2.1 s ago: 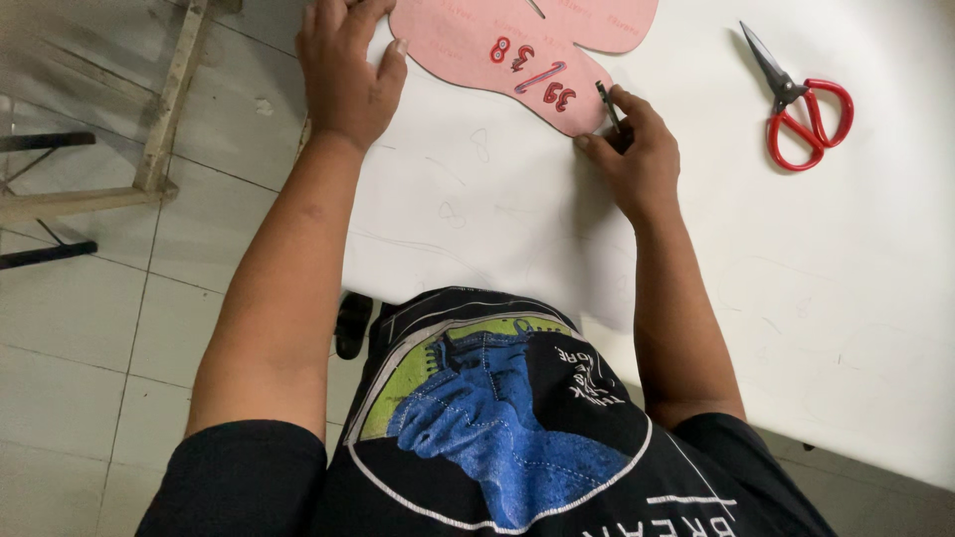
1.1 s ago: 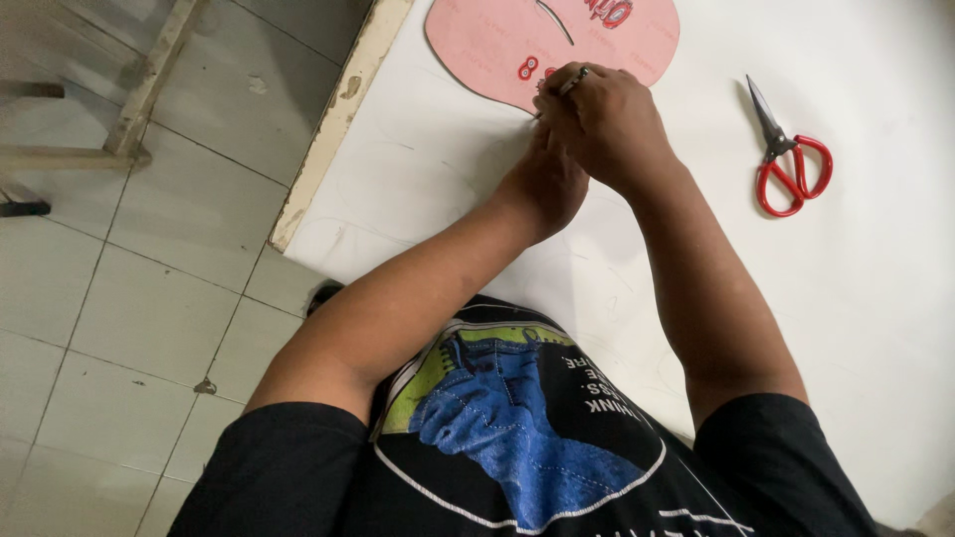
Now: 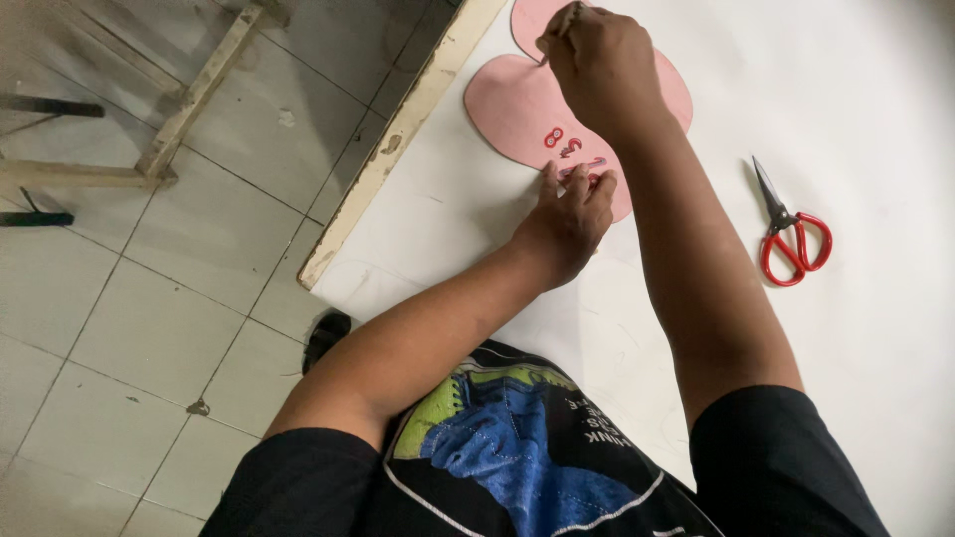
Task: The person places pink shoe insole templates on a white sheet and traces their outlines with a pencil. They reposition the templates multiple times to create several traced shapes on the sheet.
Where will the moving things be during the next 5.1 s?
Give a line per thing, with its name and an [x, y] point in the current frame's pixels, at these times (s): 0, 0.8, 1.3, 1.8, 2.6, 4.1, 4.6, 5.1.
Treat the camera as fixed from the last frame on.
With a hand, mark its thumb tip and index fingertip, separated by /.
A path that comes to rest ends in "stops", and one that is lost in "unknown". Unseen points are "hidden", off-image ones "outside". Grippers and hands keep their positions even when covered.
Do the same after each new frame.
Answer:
dark pencil: [563, 30] [714, 112] [633, 158] [604, 222] [600, 118] [480, 212] [400, 248] [377, 273]
red-handled scissors: [785, 225] [785, 225] [785, 225] [785, 225] [785, 225] [756, 185] [705, 191] [504, 232]
left hand: [593, 246]/[597, 202] [572, 243]/[588, 190] [561, 238]/[573, 194] [587, 109]/[577, 162] [555, 204]/[575, 171] [474, 176]/[490, 159] [412, 179]/[430, 170] [400, 199]/[417, 177]
right hand: [545, 32]/[558, 41] [700, 103]/[698, 114] [619, 155]/[624, 151] [579, 217]/[591, 216] [589, 114]/[589, 109] [737, 209]/[760, 179] [667, 226]/[684, 214] [489, 266]/[538, 212]

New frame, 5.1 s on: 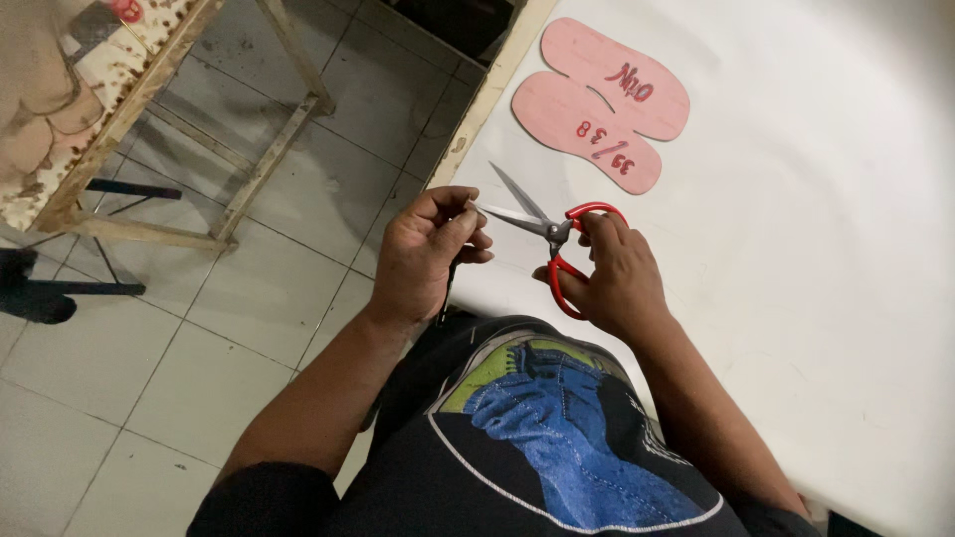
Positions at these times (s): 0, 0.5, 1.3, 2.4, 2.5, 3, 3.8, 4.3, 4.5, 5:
red-handled scissors: [557, 234] [536, 222] [518, 206] stops
left hand: [467, 216]/[478, 199] [460, 217]/[465, 205] [442, 208]/[447, 192] [429, 200]/[439, 190] [428, 201]/[438, 187] [430, 196]/[437, 182] [432, 194]/[441, 186] [431, 194]/[431, 176] [433, 193]/[434, 178] [436, 192]/[439, 183]
right hand: [539, 278]/[578, 224] [527, 268]/[562, 211] [515, 259]/[548, 200] [505, 255]/[541, 198] stops

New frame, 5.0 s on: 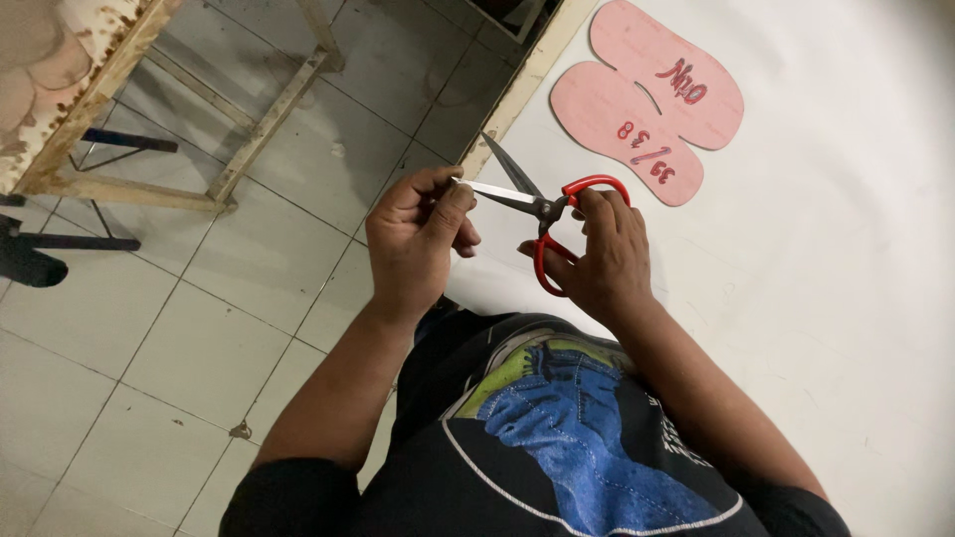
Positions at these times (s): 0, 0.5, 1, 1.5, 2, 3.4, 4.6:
dark pencil: hidden hidden hidden [449, 293] [453, 291] [470, 316] [700, 206]
red-handled scissors: [549, 210] [553, 212] [554, 214] [557, 215] [572, 225] [624, 279] [595, 271]
left hand: [463, 191]/[466, 179] [467, 192]/[469, 185] [468, 195]/[472, 184] [473, 193]/[477, 185] [483, 191]/[489, 185] [471, 247]/[481, 242] [533, 98]/[518, 75]
right hand: [523, 253]/[574, 201] [528, 251]/[580, 201] [527, 253]/[576, 202] [527, 253]/[578, 205] [533, 255]/[591, 211] [587, 292]/[629, 258] [674, 203]/[669, 187]

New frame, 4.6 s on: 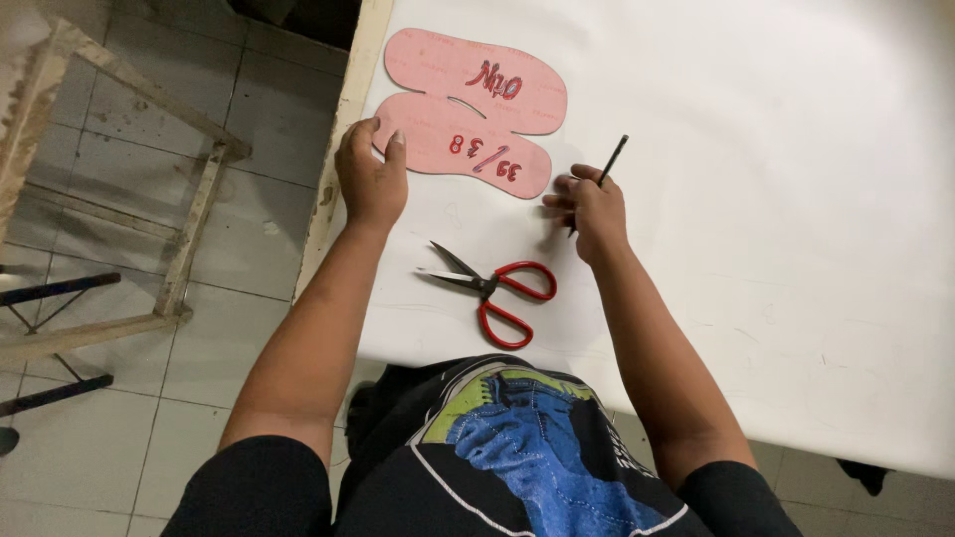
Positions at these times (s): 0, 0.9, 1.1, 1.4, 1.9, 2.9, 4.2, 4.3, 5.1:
pink double insole template: [470, 112] [632, 263] [699, 237] [701, 217] [639, 167] [647, 177] [649, 172] [650, 173] [664, 163]
dark pencil: [601, 179] [719, 294] [756, 305] [756, 303] [716, 207] [707, 214] [700, 211] [701, 212] [687, 182]
left hand: [401, 136]/[380, 121] [541, 260]/[538, 237] [536, 270]/[527, 282] [533, 232]/[527, 221] [531, 206]/[528, 167] [531, 209]/[533, 173] [531, 203]/[532, 173] [531, 202]/[531, 174] [620, 256]/[614, 218]
right hand: [575, 185]/[569, 169] [692, 286]/[689, 280] [729, 298]/[733, 290] [716, 292]/[730, 279] [677, 222]/[692, 211] [676, 231]/[694, 225] [674, 228]/[691, 229] [674, 229]/[690, 230] [675, 197]/[684, 201]

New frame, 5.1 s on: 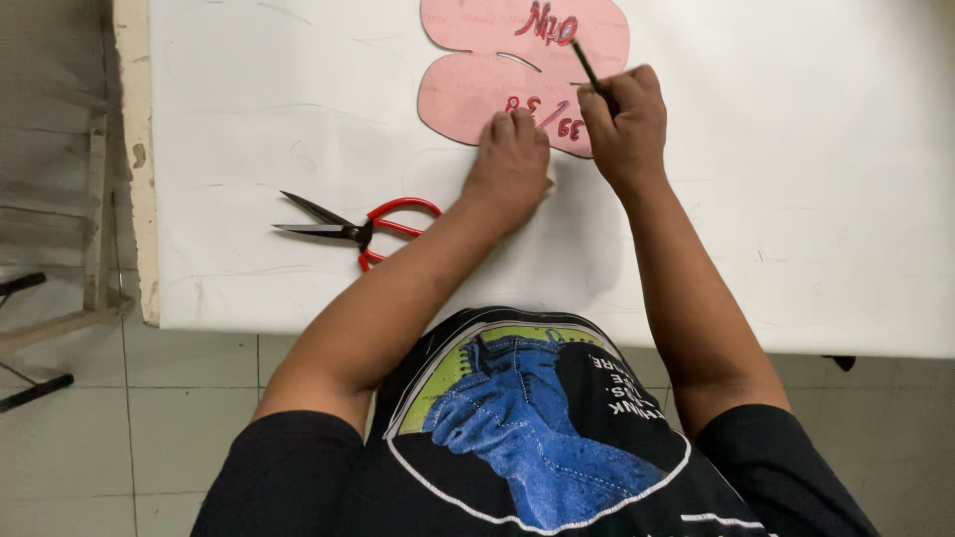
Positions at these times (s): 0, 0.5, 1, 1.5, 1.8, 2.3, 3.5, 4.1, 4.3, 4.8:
dark pencil: [591, 75] [512, 114] [457, 44] outside outside outside [660, 159] [524, 152] [582, 137] [577, 51]
left hand: [540, 174]/[526, 132] [573, 188]/[569, 159] [578, 196]/[578, 134] [582, 207]/[567, 136] [579, 209]/[563, 141] [571, 208]/[557, 143] [560, 142]/[545, 134] [546, 73]/[548, 123] [549, 109]/[553, 124] [540, 141]/[552, 133]
right hand: [579, 95]/[591, 99] [494, 133]/[503, 131] [439, 66]/[449, 62] [473, 10]/[491, 13] outside outside [640, 152]/[645, 153] [507, 158]/[510, 146] [563, 130]/[565, 127] [558, 50]/[555, 48]

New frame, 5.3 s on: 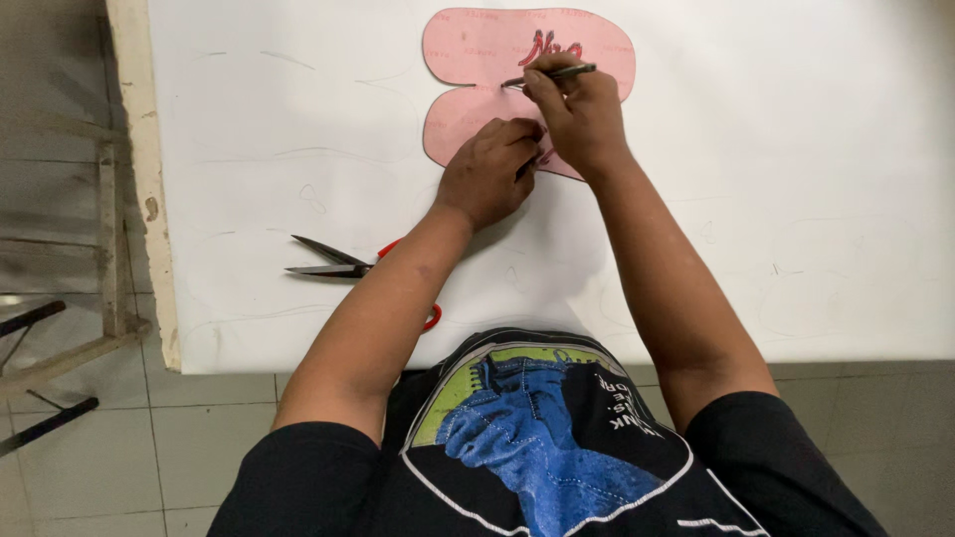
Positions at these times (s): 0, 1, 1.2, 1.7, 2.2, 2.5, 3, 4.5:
pink double insole template: [522, 90] [762, 174] [807, 172] [749, 125] [690, 97] [698, 103] stops
dark pencil: [551, 75] [802, 237] [865, 247] [838, 175] [775, 125] [790, 125] [783, 124] [778, 130]
left hand: [529, 166]/[538, 152] [519, 134]/[508, 109] [503, 121]/[490, 99] [586, 177]/[558, 142] [582, 165]/[573, 120] [586, 161]/[581, 130] [589, 160]/[581, 127] [587, 160]/[583, 138]
right hand: [536, 78]/[536, 78] [761, 237]/[780, 245] [822, 244]/[842, 244] [796, 183]/[805, 170] [735, 144]/[746, 136] [744, 149]/[756, 139] [739, 153]/[757, 146] [742, 158]/[758, 153]

